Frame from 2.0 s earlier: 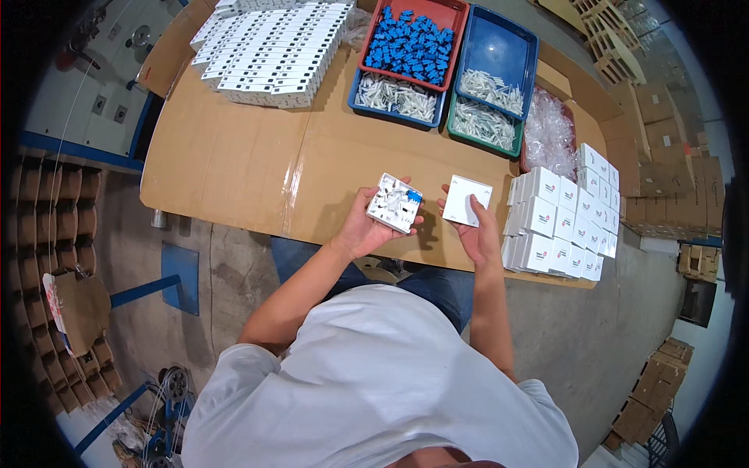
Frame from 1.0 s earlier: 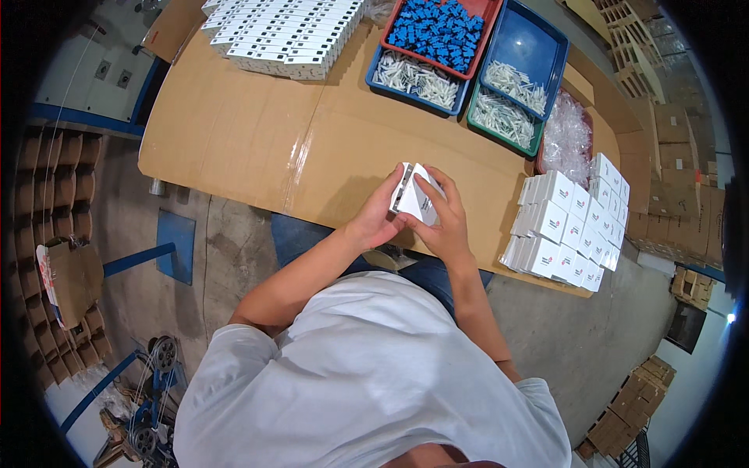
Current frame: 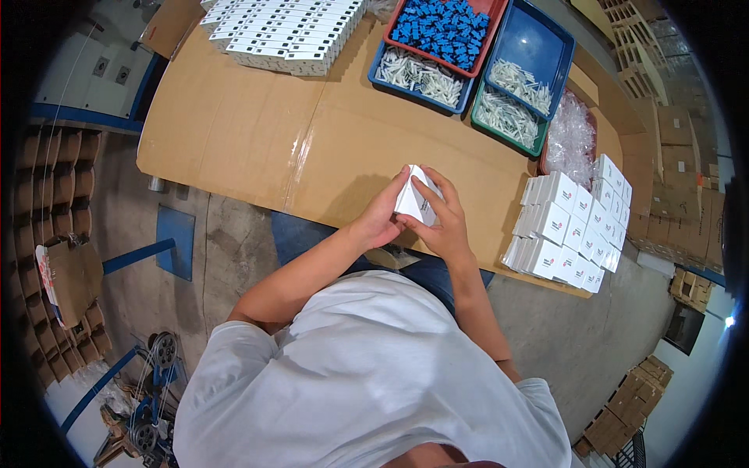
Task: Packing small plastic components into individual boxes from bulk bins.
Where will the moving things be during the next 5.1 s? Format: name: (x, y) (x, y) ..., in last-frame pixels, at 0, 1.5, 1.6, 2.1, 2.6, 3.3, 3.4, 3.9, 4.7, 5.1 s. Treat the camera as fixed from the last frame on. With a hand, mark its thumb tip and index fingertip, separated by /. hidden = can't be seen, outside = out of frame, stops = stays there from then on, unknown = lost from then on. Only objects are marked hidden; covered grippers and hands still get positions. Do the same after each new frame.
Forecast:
white plastic box base with components: (406, 194) (422, 192) (423, 192) (428, 201) (427, 194) (417, 168) (429, 172) (438, 183) (342, 26) outside
white square box lid with logo: (419, 195) (424, 180) (425, 182) (429, 194) (429, 185) (419, 171) (435, 173) (439, 182) (343, 24) hidden
left hand: (403, 167)/(427, 174) (416, 196)/(415, 166) (415, 199)/(415, 172) (418, 209)/(419, 187) (417, 197)/(421, 174) (411, 176)/(412, 162) (409, 180)/(417, 173) (336, 144)/(339, 138) (300, 135)/(288, 127) (306, 139)/(292, 128)
right hand: (400, 218)/(413, 179) (430, 210)/(437, 185) (429, 208)/(439, 179) (433, 213)/(441, 191) (434, 209)/(440, 187) (428, 191)/(451, 171) (418, 193)/(445, 170) (438, 190)/(441, 183) (359, 30)/(363, 9) outside

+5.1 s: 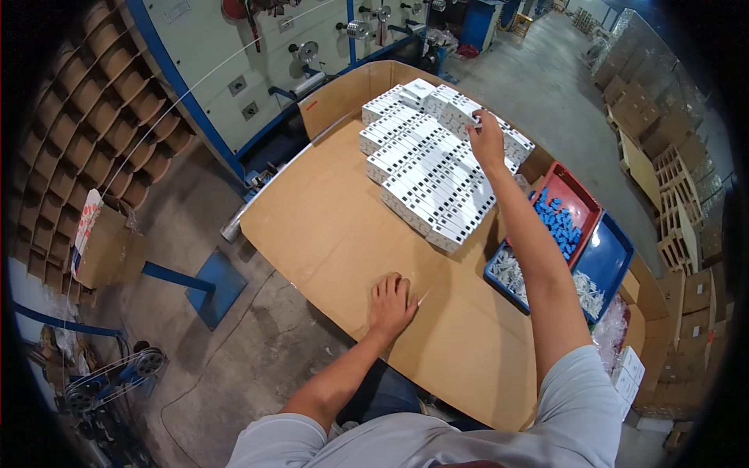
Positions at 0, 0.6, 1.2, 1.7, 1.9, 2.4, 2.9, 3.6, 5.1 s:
white plastic box base with components: (477, 124) (459, 111) (455, 106) (453, 106) (454, 106) (461, 109) stops
left hand: (414, 297)/(406, 281) (417, 301)/(407, 285) (418, 302)/(407, 285) (417, 302)/(406, 285) (417, 302)/(406, 284) (417, 300)/(405, 283) (416, 293)/(404, 276) (463, 359)/(466, 347) (451, 363)/(453, 354)
right hand: (468, 126)/(474, 114) (446, 115)/(450, 107) (443, 113)/(445, 104) (443, 109)/(444, 101) (442, 110)/(444, 102) (459, 171)/(462, 166) (479, 378)/(481, 372) (474, 390)/(479, 382) (589, 417)/(594, 414)

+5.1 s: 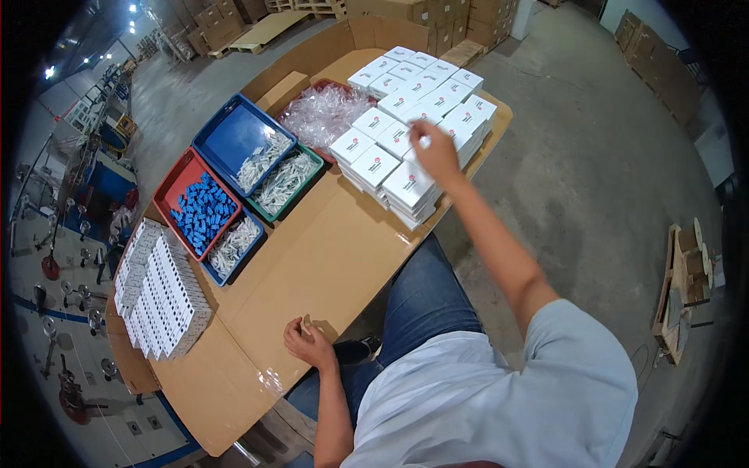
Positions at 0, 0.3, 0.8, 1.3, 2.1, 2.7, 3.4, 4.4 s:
white square plastic box with logo lid: (440, 101) (440, 101) (432, 83) (403, 92) (316, 288) (304, 315) (293, 322) (287, 327)
left hand: (308, 324)/(299, 320) (308, 325)/(300, 321) (309, 326)/(302, 323) (298, 325)/(294, 322) (311, 281)/(329, 266) (292, 298)/(323, 277) (295, 302)/(316, 285) (303, 305)/(317, 287)
right hand: (411, 135)/(410, 127) (421, 88)/(435, 83) (414, 90)/(434, 81) (407, 97)/(417, 82) (338, 263)/(326, 250) (346, 316)/(317, 300) (325, 334)/(296, 295) (322, 331)/(297, 294)

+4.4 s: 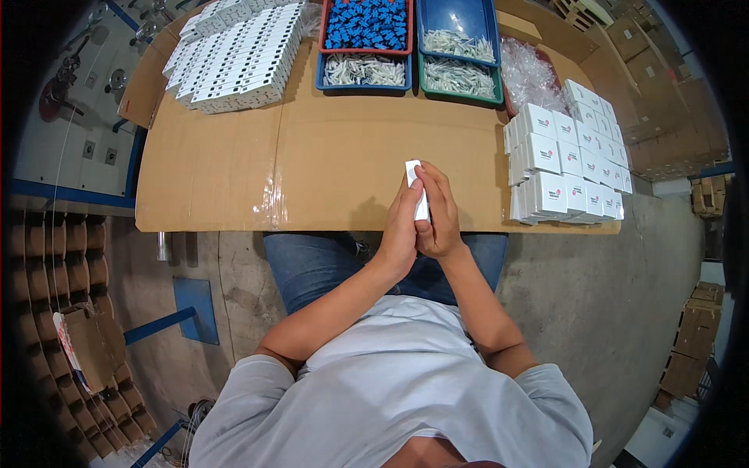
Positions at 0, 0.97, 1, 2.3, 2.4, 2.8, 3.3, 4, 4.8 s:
white square plastic box with logo lid: (417, 191) (416, 197) (415, 198) (411, 200) (410, 201) (408, 202) (395, 192) (392, 192) (370, 189)
left hand: (410, 181)/(427, 179) (415, 193)/(410, 165) (416, 194)/(408, 161) (401, 192)/(420, 194) (399, 193)/(419, 193) (397, 189)/(411, 184) (391, 188)/(399, 185) (400, 200)/(390, 181) (393, 210)/(349, 173)
right hand: (417, 222)/(417, 167) (439, 217)/(424, 167) (443, 213)/(426, 164) (418, 221)/(412, 181) (419, 220)/(410, 180) (430, 204)/(408, 169) (410, 221)/(407, 183) (413, 202)/(405, 182) (415, 197)/(406, 208)

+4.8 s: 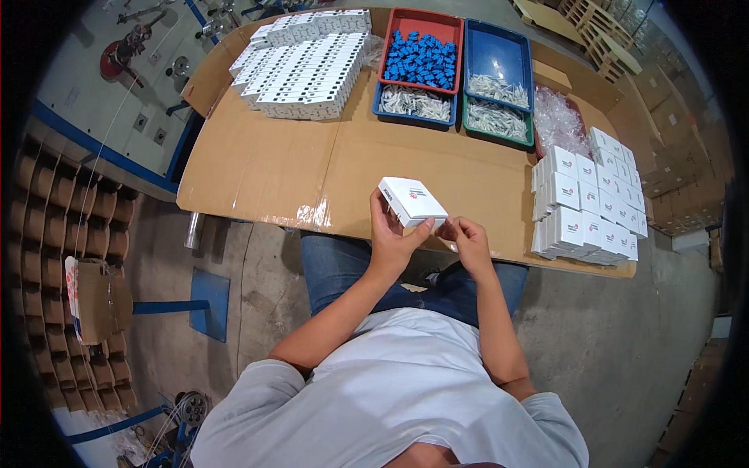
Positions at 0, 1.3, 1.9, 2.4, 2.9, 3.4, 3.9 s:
white square plastic box with logo lid: (413, 200) (440, 170) (462, 151) (449, 176) (452, 196) stops
left hand: (431, 221)/(396, 185) (455, 180)/(424, 160) (476, 165)/(446, 140) (466, 191)/(433, 160) (467, 211)/(435, 176) (464, 214)/(437, 178) (462, 216)/(433, 175)
right hand: (449, 219)/(439, 228) (505, 295)/(501, 299) (505, 319)/(499, 323) (489, 366)/(483, 369) (509, 333)/(504, 347) (503, 266)/(495, 281) (503, 240)/(490, 249)

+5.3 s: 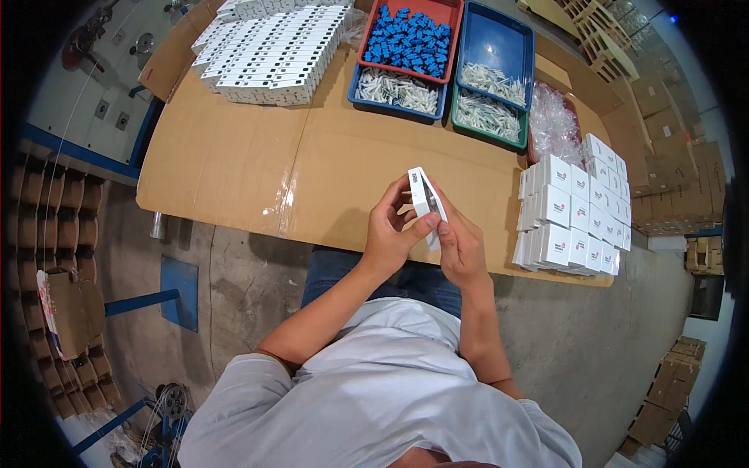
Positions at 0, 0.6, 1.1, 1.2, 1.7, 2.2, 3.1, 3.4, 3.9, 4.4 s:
white square plastic box with logo lid: (427, 205) (418, 211) (413, 209) (415, 206) (440, 227) (436, 229) (440, 222) (425, 223) (424, 227) (423, 239)
left hand: (437, 217)/(420, 176) (392, 181)/(441, 201) (407, 195)/(446, 208) (403, 188)/(443, 203) (412, 192)/(447, 203) (418, 197)/(442, 201) (448, 251)/(415, 173) (439, 268)/(413, 177) (427, 258)/(419, 193) (421, 273)/(418, 204)
right hand: (435, 221)/(434, 186) (425, 239)/(438, 193) (439, 243)/(459, 194) (437, 240)/(463, 194) (423, 254)/(448, 197) (428, 253)/(438, 198) (443, 238)/(447, 192) (420, 230)/(423, 193) (416, 231)/(421, 197) (428, 240)/(424, 206)

